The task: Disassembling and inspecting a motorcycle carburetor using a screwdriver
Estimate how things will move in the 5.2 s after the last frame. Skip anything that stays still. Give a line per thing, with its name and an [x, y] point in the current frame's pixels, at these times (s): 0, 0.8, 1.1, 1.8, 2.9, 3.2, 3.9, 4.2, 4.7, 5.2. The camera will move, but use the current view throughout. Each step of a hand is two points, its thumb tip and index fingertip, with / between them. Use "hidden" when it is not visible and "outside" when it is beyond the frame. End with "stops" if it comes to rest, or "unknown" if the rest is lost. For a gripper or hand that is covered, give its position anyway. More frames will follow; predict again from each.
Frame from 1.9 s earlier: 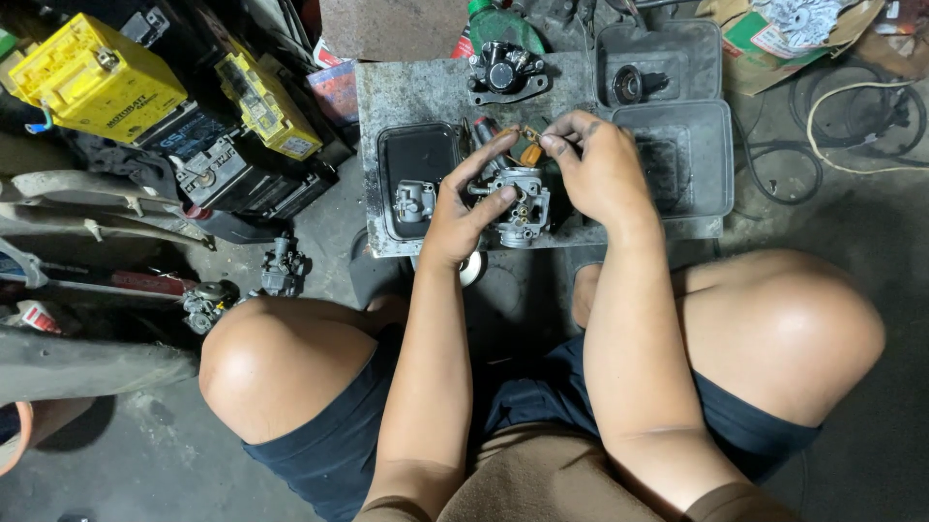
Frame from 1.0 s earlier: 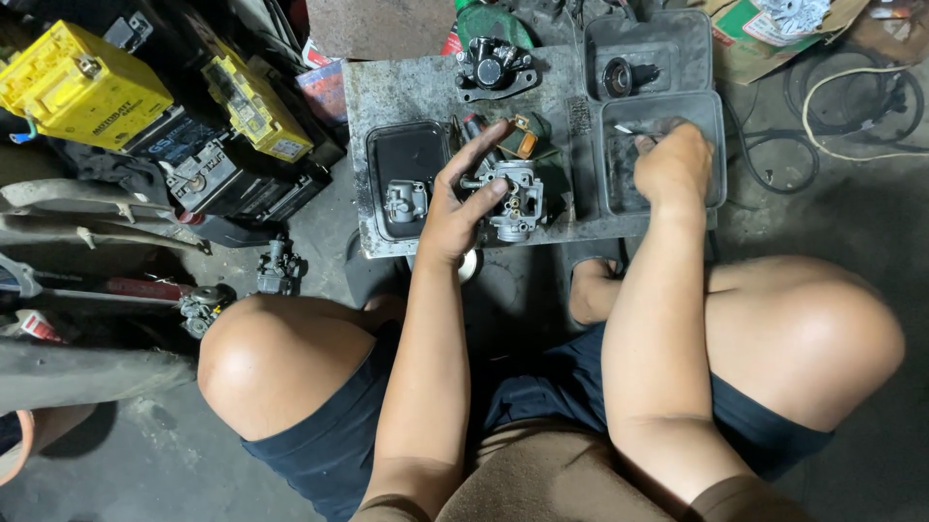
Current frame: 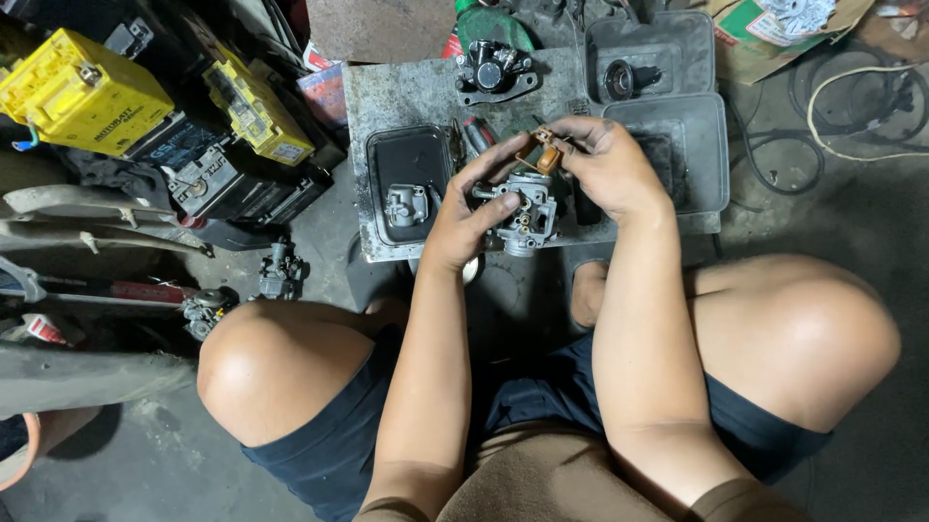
metal carburetor body: [524, 212] [522, 211] [523, 212] [527, 212] [506, 196] [505, 195] [493, 199] [427, 166] [369, 162] [388, 165]
orange carburetor float: [541, 152] [539, 151] [542, 151] [548, 148] [511, 129] [509, 130] [503, 124] [479, 133] hidden hidden
left hand: [522, 203]/[522, 142] [520, 203]/[518, 142] [521, 203]/[519, 142] [525, 207]/[525, 144] [492, 180]/[492, 129] [491, 180]/[488, 131] [487, 188]/[470, 121] [393, 153]/[376, 111] [319, 159]/[321, 142] [343, 158]/[344, 138]
right hand: [551, 144]/[542, 134] [549, 136]/[546, 133] [549, 136]/[547, 134] [557, 129]/[551, 129] [653, 137]/[652, 132] [648, 135]/[647, 130] [516, 140]/[523, 120] [496, 155]/[496, 141] [455, 161]/[455, 146] [424, 133]/[420, 131]

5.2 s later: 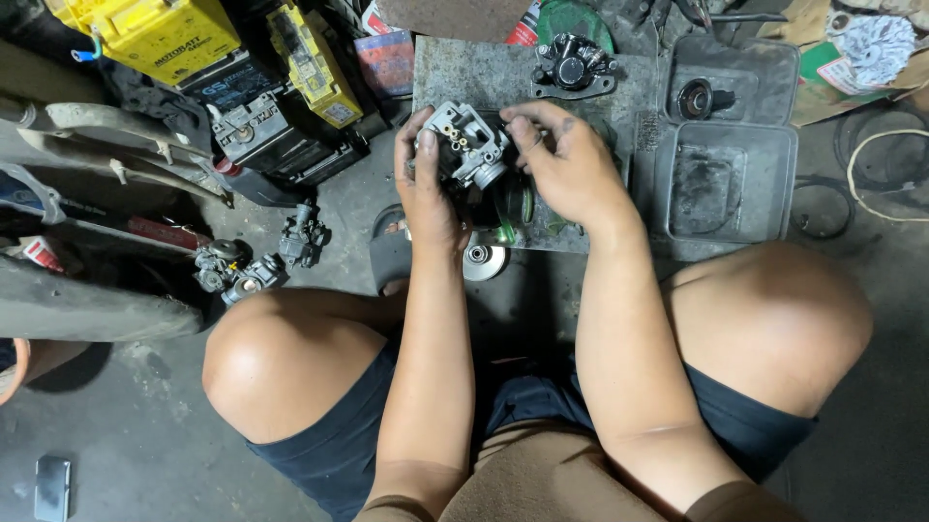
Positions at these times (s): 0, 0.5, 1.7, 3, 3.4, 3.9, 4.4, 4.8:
metal carburetor body: [464, 145] [459, 140] [509, 116] [416, 136] [411, 141] stops
green-handled toothbrush: [504, 220] [504, 220] [504, 220] [498, 205] [522, 185] [533, 174] [535, 172] [515, 140]
left hand: [423, 131]/[422, 110] [437, 132]/[418, 112] [502, 180]/[468, 92] [356, 135]/[395, 118] [346, 131]/[383, 124] [342, 122]/[379, 132] [339, 126]/[378, 132] [349, 136]/[388, 119]
right hand: [518, 119]/[506, 115] [467, 167]/[490, 118] [520, 136]/[561, 110] [499, 224]/[512, 218] [530, 203]/[541, 205] [558, 172]/[563, 182] [547, 173]/[551, 178] [542, 136]/[539, 153]

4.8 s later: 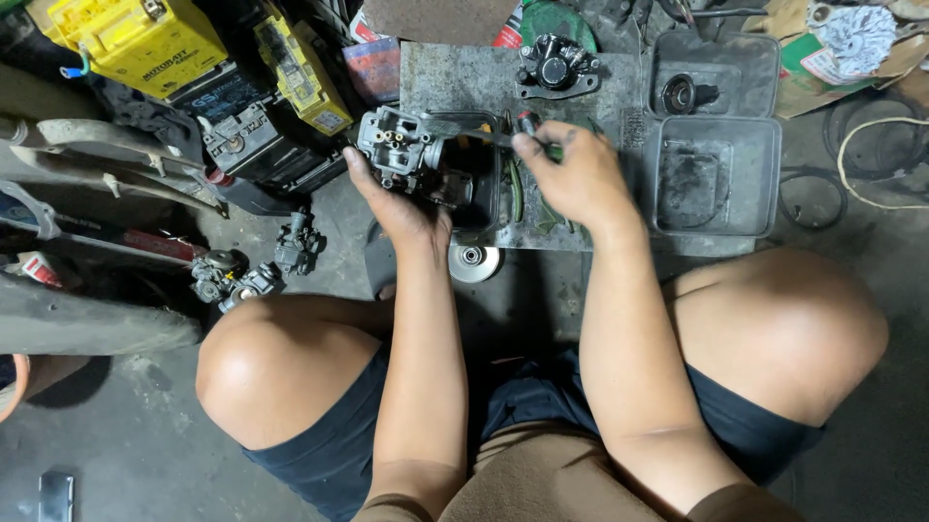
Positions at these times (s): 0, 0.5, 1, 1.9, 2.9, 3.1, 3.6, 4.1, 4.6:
metal carburetor body: [399, 148] [409, 147] [406, 148] [413, 150] [456, 154] [460, 158] [464, 161] [476, 160] [483, 165]
green-handled toothbrush: [501, 141] [491, 160] [491, 176] [498, 146] [503, 129] [508, 128] [506, 135] stops
left hand: [336, 142]/[376, 124] [344, 134]/[392, 131] [343, 137]/[384, 124] [348, 140]/[391, 132] [404, 130]/[427, 126] [414, 128]/[421, 125] [415, 134]/[434, 131] [423, 144]/[437, 133] [431, 146]/[446, 134]
right hand: [529, 136]/[527, 152] [513, 156]/[516, 169] [511, 171]/[518, 183] [523, 146]/[524, 161] [526, 134]/[527, 152] [532, 135]/[536, 149] [531, 137]/[541, 143] [525, 141]/[535, 146] [536, 142]/[545, 147]

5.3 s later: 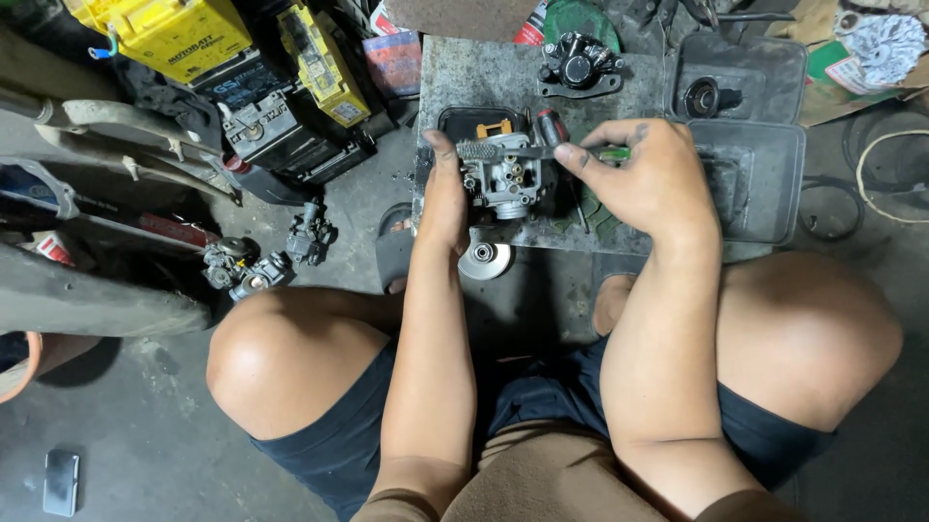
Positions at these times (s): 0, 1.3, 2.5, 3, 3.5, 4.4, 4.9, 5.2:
metal carburetor body: [502, 174] [485, 164] [465, 154] [461, 152] [443, 149] [448, 142] stops
green-handled toothbrush: [540, 152] [537, 142] [551, 134] [543, 137] [542, 153] [552, 164] [538, 171] [522, 171]
left hand: [434, 112]/[465, 140] [408, 126]/[461, 135] [385, 129]/[447, 128] [381, 126]/[441, 127] [369, 125]/[420, 126] [416, 133]/[412, 117] [418, 132]/[410, 117] [400, 134]/[405, 111]
right hand: [574, 152]/[581, 155] [568, 145]/[577, 149] [585, 141]/[593, 150] [575, 142]/[581, 148] [572, 155]/[576, 167] [584, 164]/[597, 187] [569, 171]/[580, 187] [553, 176]/[561, 196]

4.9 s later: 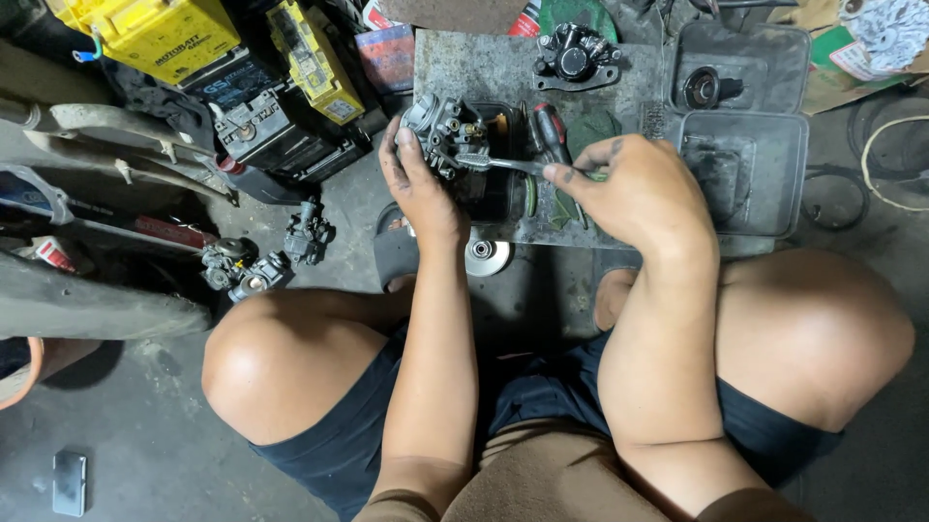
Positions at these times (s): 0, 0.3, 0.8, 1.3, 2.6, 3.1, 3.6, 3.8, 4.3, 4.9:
metal carburetor body: [443, 138] [440, 137] [449, 134] [440, 132] [441, 135] [449, 136] [475, 154] [480, 155] [504, 149] [506, 153]
green-handled toothbrush: [533, 168] [515, 168] [505, 166] [520, 169] [541, 162] [569, 151] [567, 105] [558, 103] [546, 82] [553, 101]
left hand: [410, 130]/[401, 114] [391, 132]/[396, 108] [364, 132]/[406, 102] [361, 137]/[405, 112] [411, 130]/[394, 112] [409, 128]/[409, 119] [398, 114]/[446, 125] [402, 113]/[447, 128] [432, 81]/[481, 124] [451, 75]/[486, 132]
right hand: [564, 168]/[575, 183] [547, 173]/[557, 193] [537, 168]/[540, 179] [552, 172]/[562, 180] [570, 167]/[582, 177] [599, 160]/[619, 165] [602, 141]/[584, 137] [584, 140]/[571, 140] [548, 131]/[540, 133] [541, 133]/[542, 143]

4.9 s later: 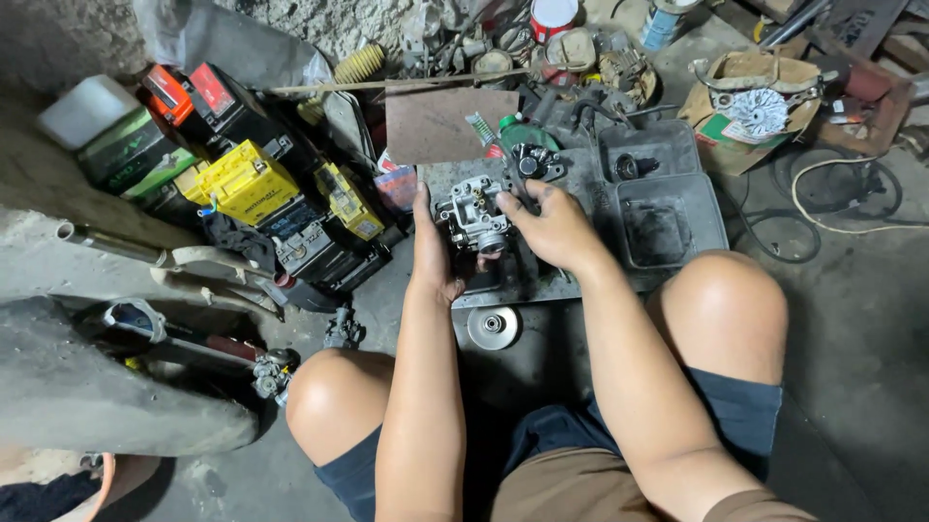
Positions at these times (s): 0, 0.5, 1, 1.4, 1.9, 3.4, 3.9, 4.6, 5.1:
metal carburetor body: [476, 215] [483, 196] [498, 179] [497, 189] [514, 184] [476, 196] [408, 188] [399, 194] [414, 197]
green-handled toothbrush: [511, 170] [539, 147] [562, 124] [544, 138] [555, 127] [518, 143] [504, 222] [516, 209] [489, 216]
left hand: [418, 160]/[462, 199] [435, 173]/[459, 197] [439, 185]/[453, 197] [460, 174]/[478, 187] [484, 216]/[492, 207] [442, 183]/[461, 188] [365, 185]/[391, 171] [343, 195]/[382, 177] [362, 189]/[394, 181]
right hand: [503, 196]/[508, 203] [523, 177]/[515, 190] [546, 162]/[535, 172] [525, 168]/[518, 183] [545, 173]/[533, 184] [516, 173]/[507, 195] [519, 225]/[517, 221] [535, 209]/[537, 217] [515, 218]/[507, 217]

